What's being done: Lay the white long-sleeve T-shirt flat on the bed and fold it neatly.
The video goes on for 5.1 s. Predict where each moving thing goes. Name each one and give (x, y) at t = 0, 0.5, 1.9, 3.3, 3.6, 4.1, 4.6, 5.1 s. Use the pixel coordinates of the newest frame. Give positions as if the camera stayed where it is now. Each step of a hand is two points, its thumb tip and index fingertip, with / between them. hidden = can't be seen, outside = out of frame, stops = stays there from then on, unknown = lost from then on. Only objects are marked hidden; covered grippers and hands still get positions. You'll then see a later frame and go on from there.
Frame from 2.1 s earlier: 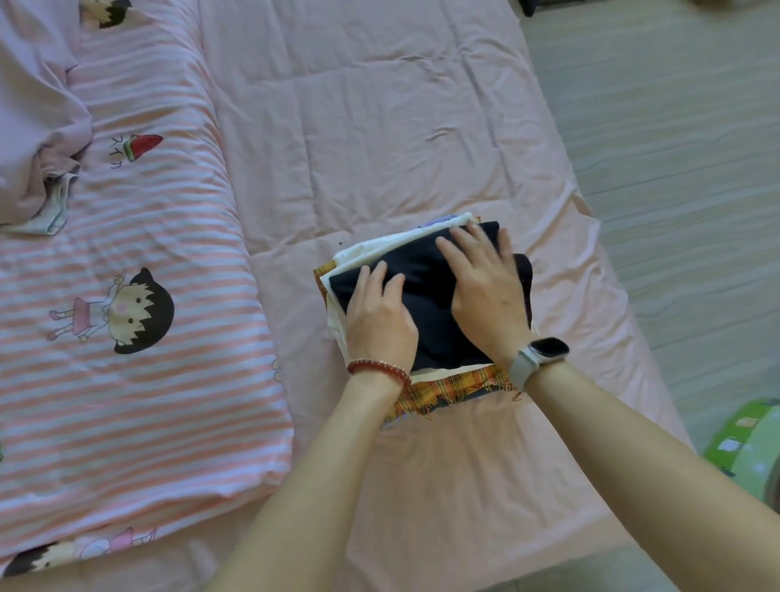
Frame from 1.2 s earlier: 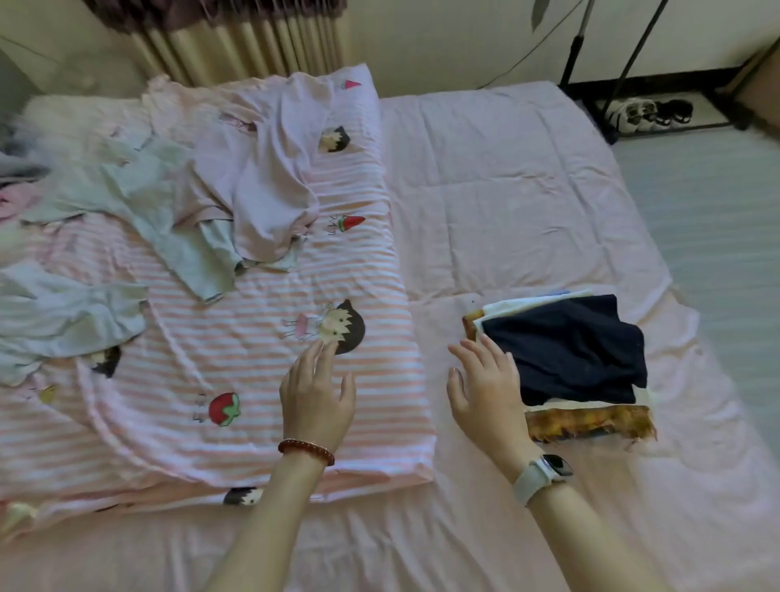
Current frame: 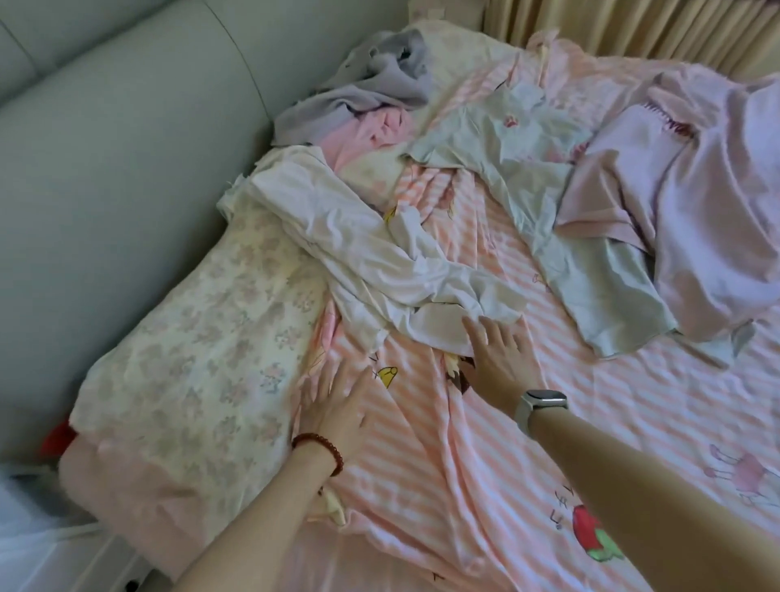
white long-sleeve T-shirt: (372, 256) (364, 271) (411, 428) outside outside outside outside hidden
left hand: (368, 405)/(368, 360) (365, 381)/(359, 358) (400, 406)/(397, 382) outside outside outside outside unknown
right hand: (461, 355)/(466, 309) (457, 395)/(457, 380) (457, 542)/(452, 526) outside outside outside unknown

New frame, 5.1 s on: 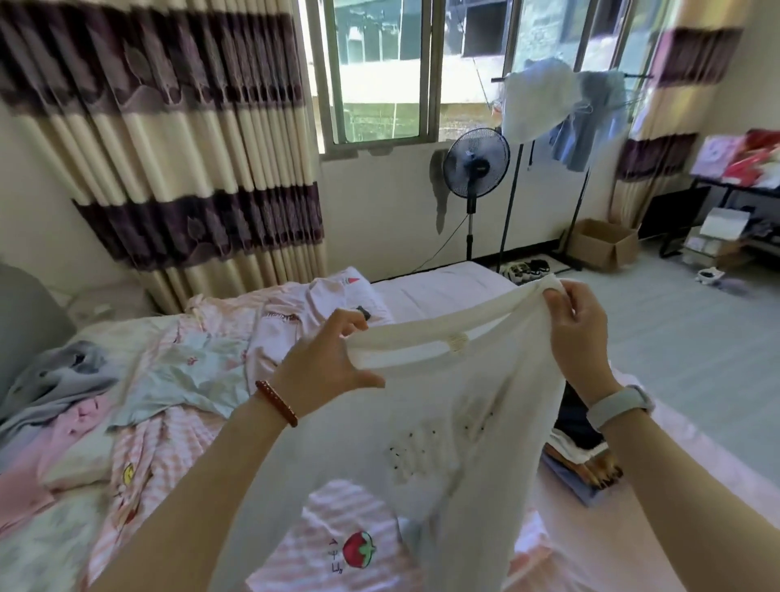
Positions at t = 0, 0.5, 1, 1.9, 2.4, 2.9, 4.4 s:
white long-sleeve T-shirt: (427, 452) (437, 476) outside outside (350, 493) (361, 525) (394, 509)
left hand: (387, 376)/(367, 328) (340, 323)/(343, 337) (409, 575)/outside (383, 478)/(374, 493) (288, 391)/(281, 384) (338, 591)/(330, 563) (457, 451)/(453, 452)
right hand: (551, 287)/(543, 285) (584, 310)/(574, 304) outside (649, 440)/(645, 432) (390, 365)/(397, 351) (391, 538)/(387, 514) (557, 503)/(547, 496)

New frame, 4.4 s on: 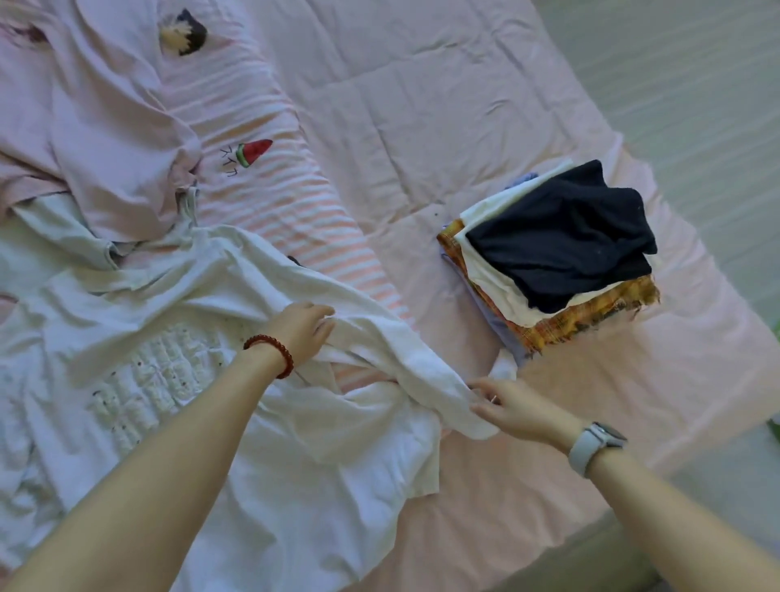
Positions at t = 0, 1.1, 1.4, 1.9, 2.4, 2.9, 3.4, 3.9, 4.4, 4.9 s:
white long-sleeve T-shirt: (213, 415) (244, 328) (268, 333) (280, 325) (179, 401) (209, 426) (229, 412) (216, 485) (216, 485) (229, 462)
left hand: (330, 318)/(330, 313) (317, 189)/(317, 197) (402, 227)/(390, 201) (514, 259)/(512, 232) (265, 284)/(276, 278) (156, 535)/(166, 531) (196, 572)/(188, 560) outside outside outside
right hand: (471, 400)/(460, 379) (580, 188)/(590, 165) (585, 195)/(601, 172) (631, 196)/(636, 206) (346, 151)/(349, 147) (304, 436)/(303, 415) (390, 425)/(401, 412) (415, 514)/(422, 495) (482, 538)/(484, 544) (460, 573)/(450, 520)

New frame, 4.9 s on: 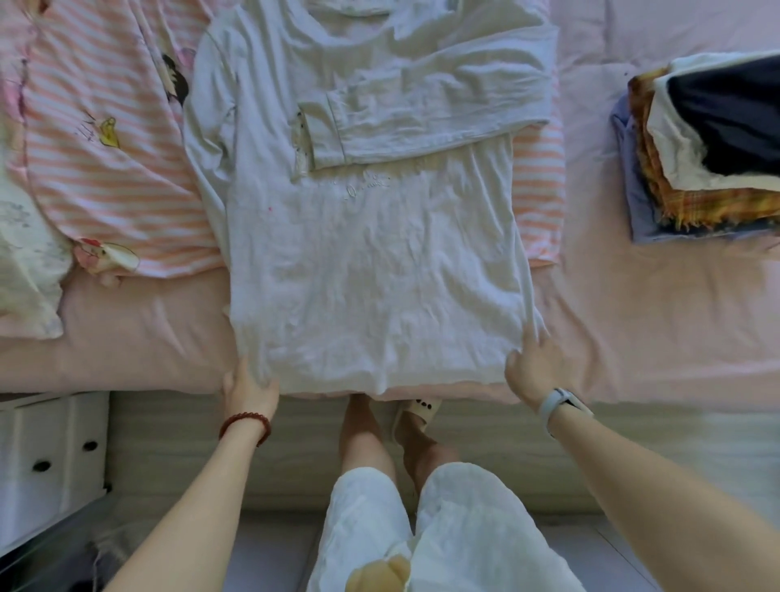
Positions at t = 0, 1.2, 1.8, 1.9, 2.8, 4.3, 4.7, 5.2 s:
white long-sleeve T-shirt: (372, 189) (336, 162) (295, 161) (279, 151) (259, 144) (329, 161) (360, 145) (381, 140)
left hand: (272, 376)/(246, 355) (74, 152)/(78, 165) (83, 209)/(75, 208) (72, 201)/(62, 190) (50, 215)/(54, 220) (213, 50)/(222, 58) (261, 45)/(255, 63) (296, 59)/(287, 33)
right hand: (517, 352)/(523, 318) (266, 224)/(266, 200) (114, 194)/(112, 213) (102, 189)/(106, 201) (84, 181)/(87, 190) (394, 160)/(384, 143) (492, 98)/(486, 88) (512, 37)/(517, 7)

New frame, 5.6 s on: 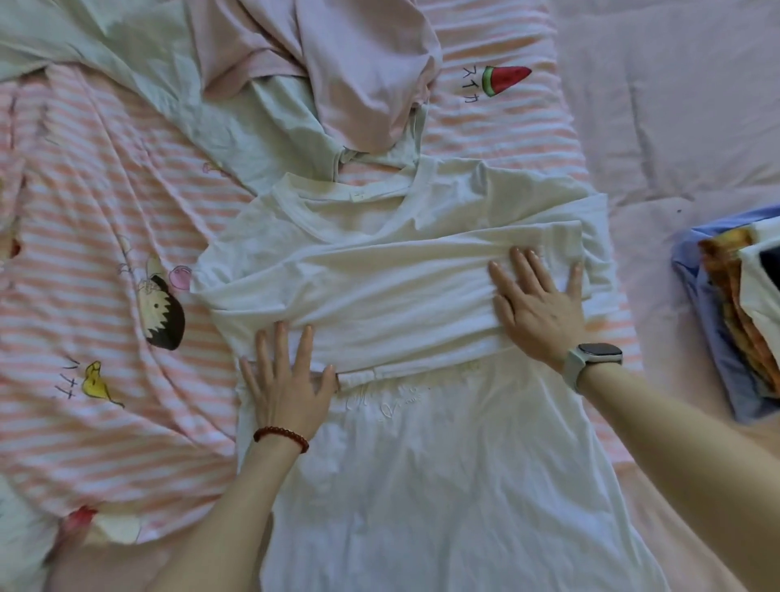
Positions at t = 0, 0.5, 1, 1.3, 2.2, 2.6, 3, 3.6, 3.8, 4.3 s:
white long-sleeve T-shirt: (414, 372) (408, 371) (417, 367) (418, 381) (411, 377) (401, 397) (383, 412) (376, 407) (385, 396) (404, 387)
left hand: (331, 365)/(307, 325) (263, 272)/(248, 260) (306, 285)/(297, 270) (325, 381)/(322, 392) (308, 383)/(310, 379) (305, 342)/(296, 340) (262, 377)/(276, 389) (317, 376)/(310, 334) (334, 368)/(360, 328) (357, 322)/(370, 297)
right hand: (499, 291)/(493, 258) (573, 251)/(587, 239) (598, 246)/(620, 212) (458, 338)/(446, 310) (443, 249)/(444, 229) (401, 387)/(411, 388) (369, 416)/(351, 389) (420, 302)/(379, 278) (403, 273)/(386, 259) (550, 198)/(542, 195)

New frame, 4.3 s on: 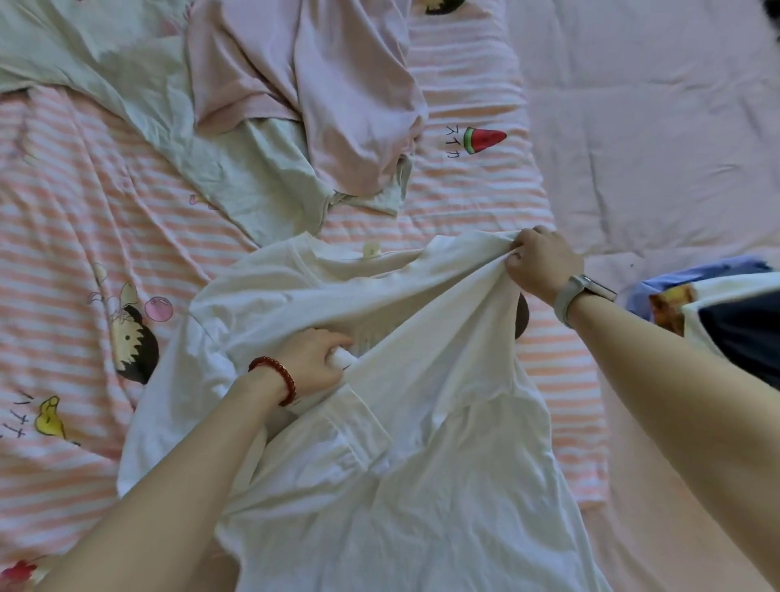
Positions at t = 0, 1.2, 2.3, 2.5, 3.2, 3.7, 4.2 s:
white long-sleeve T-shirt: (384, 427) (396, 395) (374, 407) (374, 407) (374, 450) (368, 464) (365, 478)
left hand: (340, 360)/(353, 335) (340, 215)/(345, 204) (352, 288)/(355, 286) (384, 381)/(376, 339) (317, 429)/(309, 392) (307, 540)/(310, 509) (323, 370)/(305, 390)
right hand: (523, 251)/(516, 247) (498, 247)/(492, 233) (489, 261)/(491, 238) (486, 357)/(490, 329) (394, 412)/(367, 375) (397, 380)/(391, 372) (443, 362)/(435, 352)

